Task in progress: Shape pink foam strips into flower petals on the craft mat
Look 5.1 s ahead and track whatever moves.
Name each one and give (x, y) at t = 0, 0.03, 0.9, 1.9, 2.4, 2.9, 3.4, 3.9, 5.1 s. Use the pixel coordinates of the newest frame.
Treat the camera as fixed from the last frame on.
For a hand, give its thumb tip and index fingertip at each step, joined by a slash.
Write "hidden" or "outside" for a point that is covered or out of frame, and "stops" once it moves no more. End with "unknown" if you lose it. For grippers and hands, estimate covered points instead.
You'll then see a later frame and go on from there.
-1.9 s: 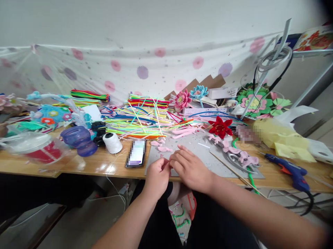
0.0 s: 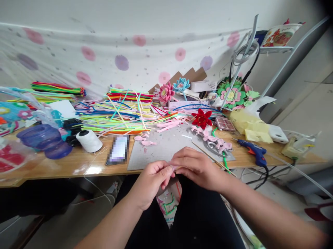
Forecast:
pink pipe-cleaner petal: (173, 168) (174, 169) (173, 169) (175, 166) (173, 168) (166, 164) (147, 149) (134, 145) (135, 144)
left hand: (173, 167)/(173, 177) (174, 167)/(174, 178) (169, 167)/(169, 175) (173, 174)/(169, 190) (172, 175)/(170, 189) (164, 171)/(164, 184) (147, 167)/(149, 162) (139, 146)/(143, 149) (110, 164)/(113, 159)
right hand: (178, 173)/(171, 166) (179, 174)/(171, 171) (175, 168)/(177, 173) (170, 161)/(172, 176) (173, 159)/(178, 175) (163, 160)/(167, 169) (142, 145)/(146, 149) (131, 141)/(133, 143) (139, 155)/(134, 150)

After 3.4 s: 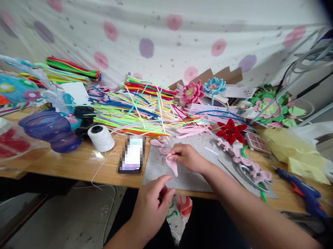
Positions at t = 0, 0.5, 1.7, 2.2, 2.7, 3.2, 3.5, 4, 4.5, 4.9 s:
pink pipe-cleaner petal: (172, 164) (156, 155) (154, 151) (154, 151) (167, 168) (215, 196) (237, 228) (231, 233) (219, 220) (213, 217)
left hand: (171, 190)/(173, 182) (162, 158)/(166, 161) (124, 174)/(127, 168) (122, 174)/(126, 167) (163, 163)/(163, 166) (216, 211)/(211, 207) (236, 241)/outside (229, 243)/outside (212, 229)/(210, 242) (208, 229)/(206, 243)
right hand: (166, 158)/(170, 163) (155, 151)/(155, 154) (158, 166)/(152, 158) (156, 166)/(153, 160) (180, 184)/(173, 178) (216, 192)/(217, 198) (234, 222)/(235, 232) (234, 230)/(226, 236) (228, 217)/(219, 218) (219, 207)/(217, 215)

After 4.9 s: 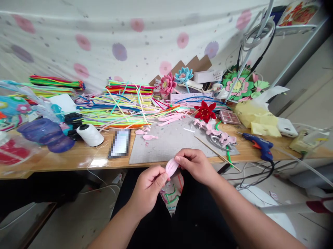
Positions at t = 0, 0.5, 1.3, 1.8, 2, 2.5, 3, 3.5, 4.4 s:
pink pipe-cleaner petal: (172, 167) (167, 168) (164, 179) (162, 182) (159, 181) (156, 175) (150, 156) (150, 154) (148, 145)
left hand: (167, 173)/(168, 184) (161, 173)/(161, 183) (169, 177)/(168, 184) (168, 181)/(166, 185) (167, 187)/(166, 188) (163, 181)/(162, 183) (155, 149)/(159, 156) (156, 149)/(156, 158) (148, 141)/(151, 144)
right hand: (174, 158)/(176, 166) (173, 162)/(169, 161) (170, 178)/(168, 178) (170, 184)/(165, 184) (170, 186)/(163, 188) (167, 177)/(162, 180) (156, 149)/(154, 151) (156, 148)/(150, 149) (148, 151)/(151, 153)

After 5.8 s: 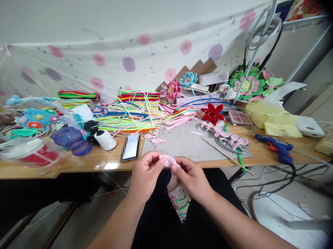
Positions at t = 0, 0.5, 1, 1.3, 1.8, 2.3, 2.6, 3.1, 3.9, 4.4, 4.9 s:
pink pipe-cleaner petal: (168, 161) (169, 161) (168, 162) (170, 162) (168, 162) (163, 160) (159, 161) (158, 164) (159, 163) (160, 160) (159, 157)
left hand: (165, 158)/(165, 158) (167, 155)/(167, 160) (167, 157)/(164, 161) (169, 162)/(168, 163) (168, 161)/(167, 161) (161, 156)/(159, 156) (160, 153)/(159, 165) (162, 159)/(160, 172) (153, 156)/(152, 169) (154, 155)/(154, 166) (157, 156)/(158, 158)
right hand: (172, 167)/(171, 169) (171, 164)/(171, 163) (170, 164)/(173, 166) (172, 163)/(176, 166) (170, 161)/(173, 167) (168, 167)/(168, 170) (164, 167)/(162, 171) (163, 168)/(160, 171) (166, 165)/(166, 170) (167, 162)/(166, 166) (166, 159)/(166, 164)

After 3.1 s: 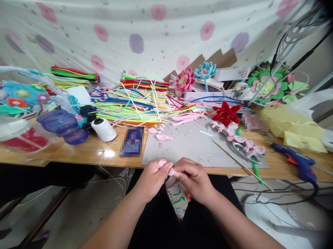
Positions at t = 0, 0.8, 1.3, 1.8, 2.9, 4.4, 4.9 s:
pink pipe-cleaner petal: (168, 168) (170, 167) (171, 163) (169, 159) (174, 172) (181, 180) (180, 176)
left hand: (172, 162)/(168, 176) (162, 158)/(159, 172) (163, 157)/(162, 169) (166, 158)/(166, 160) (176, 164)/(179, 170) (180, 175)/(180, 185) (178, 168)/(181, 175)
right hand: (174, 173)/(171, 177) (178, 170)/(177, 177) (179, 167)/(177, 171) (178, 164)/(176, 169) (180, 169)/(173, 169) (184, 183)/(186, 178) (184, 171)/(184, 171)

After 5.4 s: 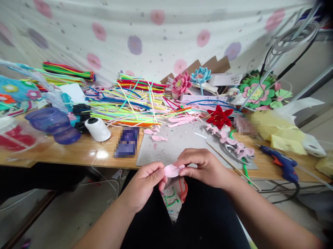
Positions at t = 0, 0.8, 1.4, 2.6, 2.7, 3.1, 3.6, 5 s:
pink pipe-cleaner petal: (172, 171) (174, 170) (172, 166) (169, 163) (169, 165) (169, 168) (159, 146) (156, 141)
left hand: (166, 169)/(166, 183) (173, 172)/(172, 183) (169, 165)/(171, 174) (168, 161)/(166, 168) (169, 163)/(167, 169) (167, 165)/(163, 173) (142, 156)/(143, 156) (120, 147)/(124, 141)
right hand: (180, 174)/(175, 170) (180, 165)/(179, 167) (176, 162)/(174, 167) (173, 176)/(171, 182) (175, 175)/(172, 184) (176, 177)/(173, 188) (164, 150)/(161, 152) (168, 137)/(166, 137)

